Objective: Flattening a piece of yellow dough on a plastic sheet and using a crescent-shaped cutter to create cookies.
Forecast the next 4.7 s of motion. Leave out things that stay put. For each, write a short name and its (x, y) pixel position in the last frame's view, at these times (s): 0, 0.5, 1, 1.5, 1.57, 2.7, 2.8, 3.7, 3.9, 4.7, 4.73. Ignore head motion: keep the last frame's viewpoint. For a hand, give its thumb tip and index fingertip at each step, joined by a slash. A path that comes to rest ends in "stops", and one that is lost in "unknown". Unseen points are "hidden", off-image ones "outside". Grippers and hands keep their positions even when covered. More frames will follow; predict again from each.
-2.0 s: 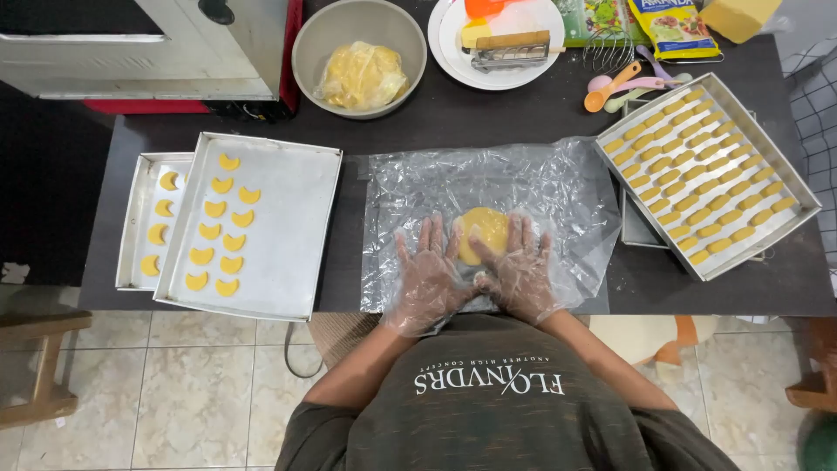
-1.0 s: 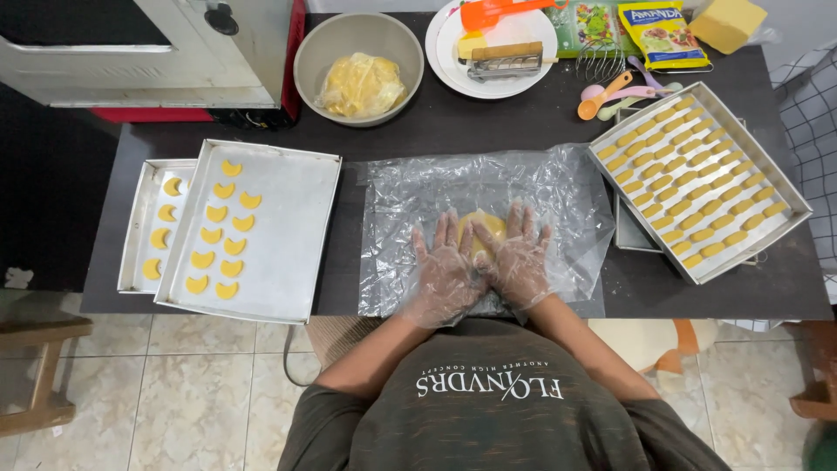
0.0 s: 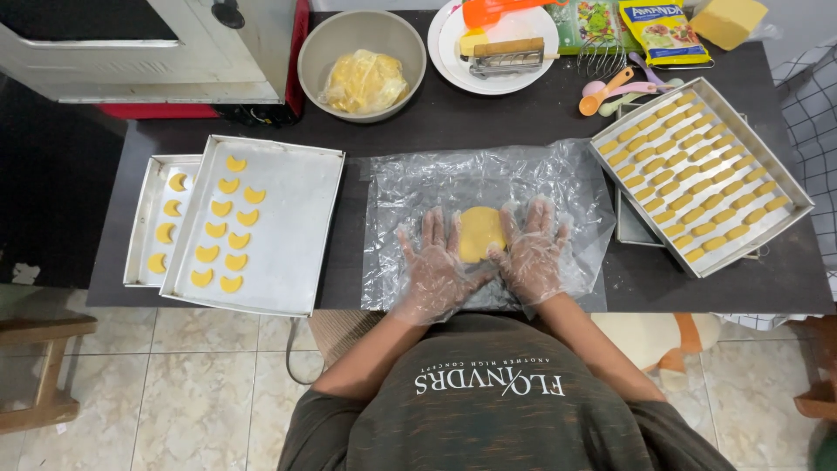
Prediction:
left hand: (497, 274)/(454, 218) (486, 268)/(443, 218) (481, 282)/(438, 218) (498, 285)/(441, 219) (496, 283)/(442, 220) (500, 284)/(442, 220) (496, 284)/(443, 222) (496, 284)/(437, 220) (501, 275)/(448, 221) (489, 280)/(461, 229) (486, 278)/(460, 229)
right hand: (485, 248)/(501, 212) (462, 264)/(458, 229) (462, 288)/(454, 256) (473, 263)/(468, 226) (472, 269)/(466, 231) (460, 269)/(452, 228) (460, 275)/(445, 236) (486, 292)/(479, 255) (481, 295)/(471, 255) (458, 286)/(463, 240) (458, 283)/(462, 239)

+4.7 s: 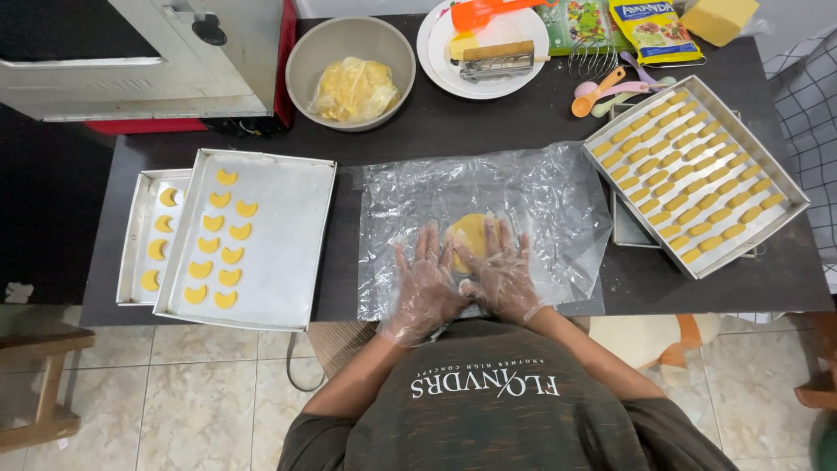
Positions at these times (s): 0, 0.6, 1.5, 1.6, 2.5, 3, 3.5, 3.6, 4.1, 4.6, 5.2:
left hand: (482, 287)/(455, 237) (486, 291)/(450, 239) (480, 256)/(462, 226) (475, 250)/(462, 218) (484, 278)/(445, 231) (478, 302)/(430, 249) (480, 304)/(432, 250) (480, 300)/(434, 249) (481, 306)/(433, 247) (479, 309)/(433, 247) (473, 307)/(432, 251)
right hand: (455, 290)/(457, 246) (461, 270)/(467, 232) (465, 266)/(464, 228) (464, 261)/(463, 225) (473, 260)/(488, 221) (469, 268)/(480, 225) (462, 295)/(459, 254) (458, 300)/(457, 260) (452, 277)/(446, 234) (464, 278)/(462, 238) (455, 315)/(449, 270)

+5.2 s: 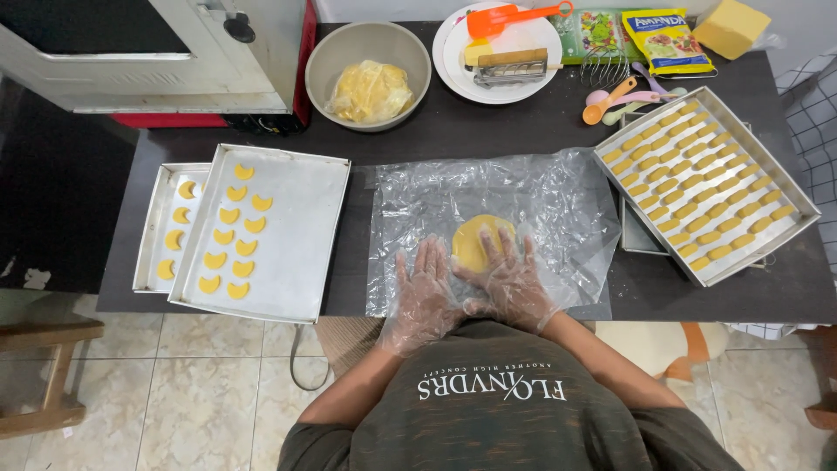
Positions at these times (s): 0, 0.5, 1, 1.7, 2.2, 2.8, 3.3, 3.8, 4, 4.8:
right hand: (462, 313)/(457, 269) (468, 293)/(471, 250) (486, 275)/(487, 234) (495, 274)/(500, 236) (471, 273)/(474, 237) (482, 258)/(496, 221) (487, 263)/(504, 225) (461, 259)/(474, 217) (457, 261)/(468, 221) (485, 261)/(508, 219)

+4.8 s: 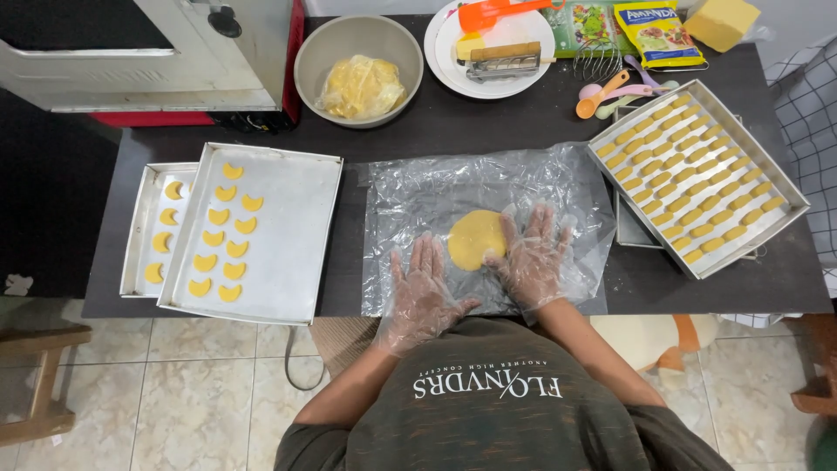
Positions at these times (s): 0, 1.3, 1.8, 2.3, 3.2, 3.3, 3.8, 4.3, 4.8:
right hand: (481, 257)/(503, 215) (488, 269)/(491, 229) (472, 281)/(475, 236) (480, 252)/(486, 217) (465, 262)/(466, 224) (462, 256)/(465, 218) (451, 290)/(447, 249) (455, 265)/(456, 226) (457, 274)/(459, 232)

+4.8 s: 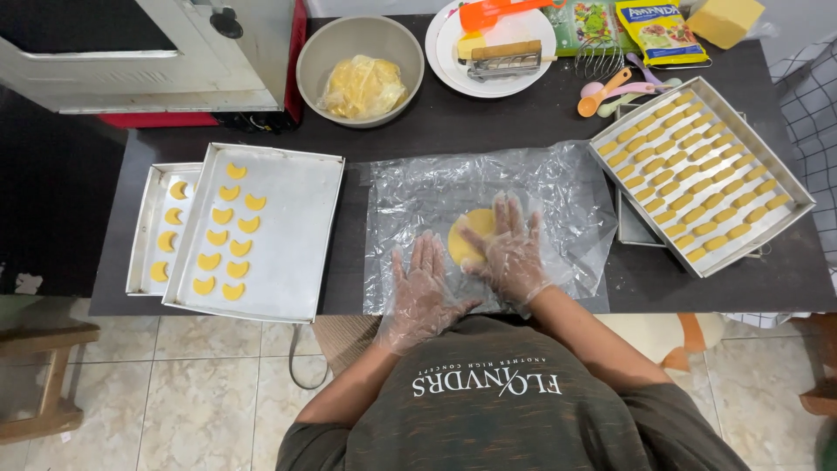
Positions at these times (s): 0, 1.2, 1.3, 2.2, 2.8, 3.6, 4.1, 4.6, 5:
right hand: (459, 272)/(461, 231) (494, 253)/(508, 217) (489, 264)/(496, 225) (487, 282)/(487, 239) (487, 282)/(476, 241) (476, 302)/(458, 261) (480, 291)/(468, 247) (482, 310)/(468, 267) (466, 287)/(453, 247)

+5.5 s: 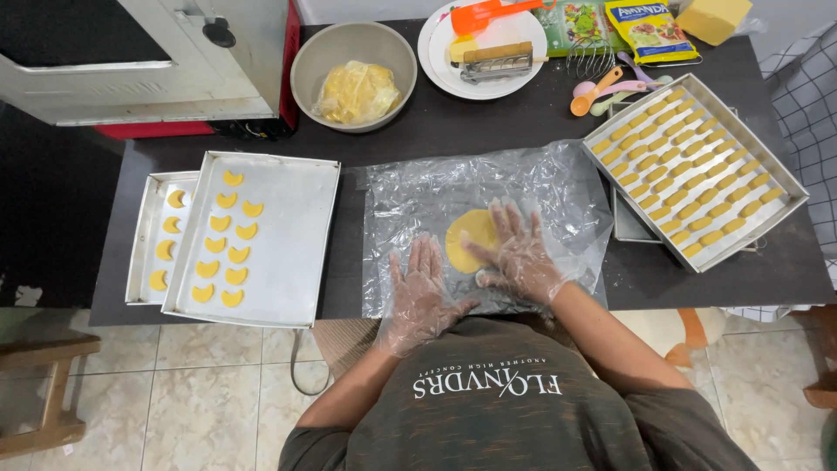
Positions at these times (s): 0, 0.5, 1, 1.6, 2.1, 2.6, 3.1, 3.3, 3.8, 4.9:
right hand: (474, 285)/(466, 247) (482, 294)/(475, 258) (481, 294)/(474, 255) (494, 273)/(489, 241) (486, 268)/(484, 230) (472, 267)/(475, 228) (473, 243)/(480, 210) (491, 236)/(509, 207) (447, 276)/(444, 243) (470, 249)/(473, 215)

